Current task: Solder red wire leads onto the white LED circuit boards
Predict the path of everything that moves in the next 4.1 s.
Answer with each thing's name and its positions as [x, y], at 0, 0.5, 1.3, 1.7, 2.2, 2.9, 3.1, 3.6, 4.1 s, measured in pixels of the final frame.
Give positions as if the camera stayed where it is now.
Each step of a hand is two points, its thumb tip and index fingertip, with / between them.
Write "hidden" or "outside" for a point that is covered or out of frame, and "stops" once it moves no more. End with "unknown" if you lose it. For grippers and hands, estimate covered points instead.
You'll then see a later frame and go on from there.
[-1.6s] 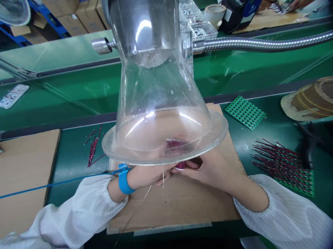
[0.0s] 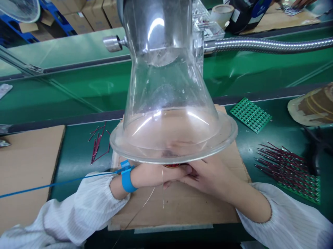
bundle of red wire leads: [171, 158] [178, 176] [176, 177] [177, 174] [177, 177] [176, 177] [175, 177] [159, 166] [173, 170]
thin silver solder wire: [152, 192] [149, 200] [149, 200] [148, 199] [147, 200] [137, 207] [137, 207] [135, 209] [140, 206]
left hand: [196, 171]/[181, 180] [193, 191]/[189, 181] [198, 185]/[187, 185] [199, 184]/[183, 184] [196, 184]/[181, 185] [192, 168]/[189, 169] [192, 169]/[186, 169] [194, 162]/[178, 166] [187, 164]/[186, 165]
right hand: [169, 181]/[164, 150] [171, 189]/[170, 173] unknown

